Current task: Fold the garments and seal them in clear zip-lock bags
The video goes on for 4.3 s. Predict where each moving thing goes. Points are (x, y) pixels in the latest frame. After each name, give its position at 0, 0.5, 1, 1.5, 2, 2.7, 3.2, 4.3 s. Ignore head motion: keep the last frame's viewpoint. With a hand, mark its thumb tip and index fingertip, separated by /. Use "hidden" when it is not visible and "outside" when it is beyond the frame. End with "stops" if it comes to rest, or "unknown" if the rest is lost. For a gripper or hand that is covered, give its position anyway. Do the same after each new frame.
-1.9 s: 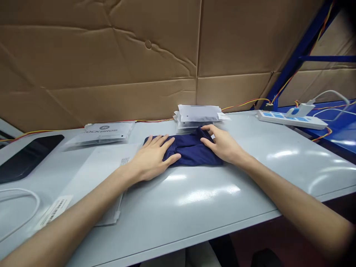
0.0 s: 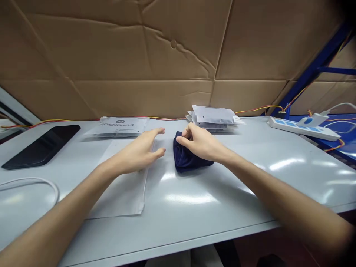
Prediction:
navy blue shorts: (190, 157) (201, 162) (205, 163) (208, 175) (190, 177) (179, 174) (175, 163) (168, 152)
frosted zip-lock bag: (117, 184) (123, 182) (144, 158) (149, 151) (155, 145) (158, 137) (160, 137) (165, 130)
left hand: (166, 149)/(165, 131) (160, 156)/(154, 151) (172, 152)/(172, 150) (174, 150)/(174, 150) (181, 154)/(180, 158) (178, 145)/(178, 147) (156, 153)/(157, 155) (148, 145)/(152, 142)
right hand: (179, 138)/(184, 139) (201, 148)/(202, 150) (203, 149)/(199, 145) (206, 158)/(201, 156) (192, 155)/(186, 157) (184, 164)/(181, 168) (185, 162)/(170, 155) (183, 141)/(182, 142)

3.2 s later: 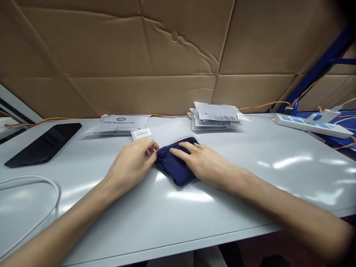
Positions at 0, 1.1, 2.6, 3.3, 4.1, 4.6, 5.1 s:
navy blue shorts: (177, 162) (170, 150) (172, 152) (174, 145) (173, 141) (173, 140) (166, 139)
frosted zip-lock bag: (161, 135) (166, 128) (169, 133) (170, 137) (173, 140) (173, 139) (167, 139)
left hand: (157, 151)/(159, 153) (149, 143)/(154, 140) (161, 155)/(150, 147) (161, 153)/(167, 150) (168, 162)/(166, 164) (163, 158)/(165, 164) (158, 157)/(163, 163)
right hand: (187, 161)/(172, 153) (185, 139)/(184, 140) (188, 156)/(187, 141) (195, 143)/(191, 138) (170, 168)/(171, 164) (181, 154)/(182, 160) (201, 136)/(200, 137)

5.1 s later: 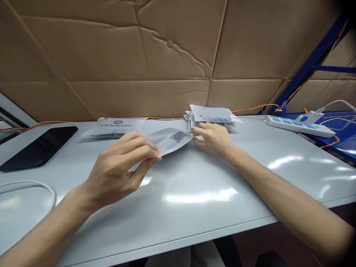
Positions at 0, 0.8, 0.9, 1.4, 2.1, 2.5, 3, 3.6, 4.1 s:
navy blue shorts: (162, 140) (151, 165) (152, 165) (148, 173) (142, 182) (126, 137) (108, 124) stops
frosted zip-lock bag: (164, 140) (148, 173) (149, 173) (144, 176) (138, 188) (129, 141) (110, 125) stops
left hand: (155, 157)/(160, 163) (169, 169)/(174, 146) (170, 170)/(174, 147) (170, 159)/(172, 147) (146, 151)/(146, 153) (107, 115)/(106, 120) (98, 105)/(92, 106) (177, 150)/(176, 151) (166, 147)/(157, 144)
right hand: (197, 137)/(196, 139) (188, 146)/(186, 140) (190, 145)/(189, 139) (195, 142)/(195, 138) (196, 143)/(197, 138) (196, 143)/(197, 140) (196, 143)/(200, 142) (220, 113)/(224, 112) (215, 118)/(221, 117)

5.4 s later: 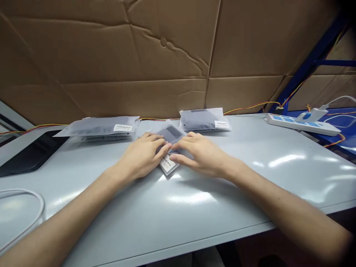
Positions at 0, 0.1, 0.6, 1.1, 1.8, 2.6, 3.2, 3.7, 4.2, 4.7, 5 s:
frosted zip-lock bag: (169, 145) (169, 150) (163, 171) (164, 173) (166, 170) (154, 162) (159, 173) (160, 174) (162, 172) (162, 171) (151, 169)
navy blue shorts: (169, 139) (170, 145) (166, 169) (168, 169) (168, 167) (159, 156) (162, 169) (164, 171) (168, 167) (202, 149) (201, 150)
left hand: (170, 145)/(168, 147) (170, 145)/(166, 150) (177, 162)/(165, 163) (184, 180)/(189, 151) (183, 166)/(185, 150) (171, 152)/(168, 142) (176, 159)/(175, 146) (183, 161)/(179, 143) (182, 161)/(177, 139) (178, 162)/(174, 138) (165, 161)/(171, 141)
right hand: (171, 158)/(172, 153) (176, 149)/(178, 147) (191, 139)/(194, 142) (194, 136)/(197, 144) (192, 142)/(196, 151) (185, 169)/(193, 173) (187, 154)/(188, 154) (180, 153)/(189, 161) (187, 155)/(194, 159) (213, 140)/(218, 143) (204, 131)/(210, 139)

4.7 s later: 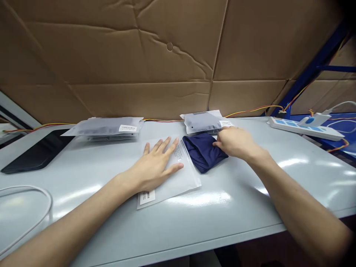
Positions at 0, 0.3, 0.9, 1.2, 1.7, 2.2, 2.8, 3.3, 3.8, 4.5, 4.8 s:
frosted zip-lock bag: (167, 172) (156, 170) (131, 174) (126, 172) stops
navy blue shorts: (205, 151) (205, 152) (196, 160) (199, 159) (206, 155) (198, 155) (191, 151) (193, 153) stops
left hand: (182, 164)/(178, 140) (169, 162)/(174, 142) (165, 151)/(167, 144) (180, 160)/(184, 151) (181, 159)/(178, 160) (196, 164)/(191, 156) (156, 140)/(157, 113) (166, 147)/(165, 140) (166, 151)/(164, 149) (168, 148)/(162, 154) (167, 150)/(162, 158)
right hand: (216, 142)/(221, 145) (208, 133)/(213, 141) (191, 149)/(193, 149) (199, 138)/(199, 139) (226, 141)/(226, 139) (215, 149)/(215, 148) (220, 146)/(220, 147) (224, 145)/(223, 147) (225, 147)/(222, 146) (230, 147)/(229, 148) (233, 147)/(234, 148)

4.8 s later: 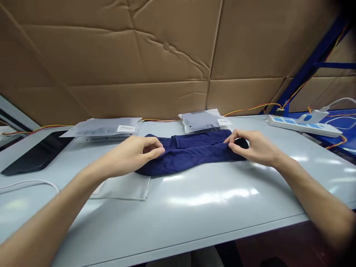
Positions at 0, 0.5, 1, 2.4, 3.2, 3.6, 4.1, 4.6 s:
navy blue shorts: (190, 154) (190, 164) (193, 164) (190, 184) (185, 201) (187, 194) stops
left hand: (164, 150)/(160, 158) (163, 159)/(155, 172) (183, 177)/(182, 150) (174, 165)/(173, 163) (174, 155)/(171, 162) (165, 141)/(164, 138) (172, 157)/(171, 148) (171, 156)/(169, 147)
right hand: (230, 146)/(231, 147) (228, 151)/(231, 155) (221, 151)/(222, 146) (230, 154)/(228, 154) (226, 148)/(226, 149) (226, 135)/(221, 133) (218, 146)/(214, 144) (218, 146)/(216, 144)

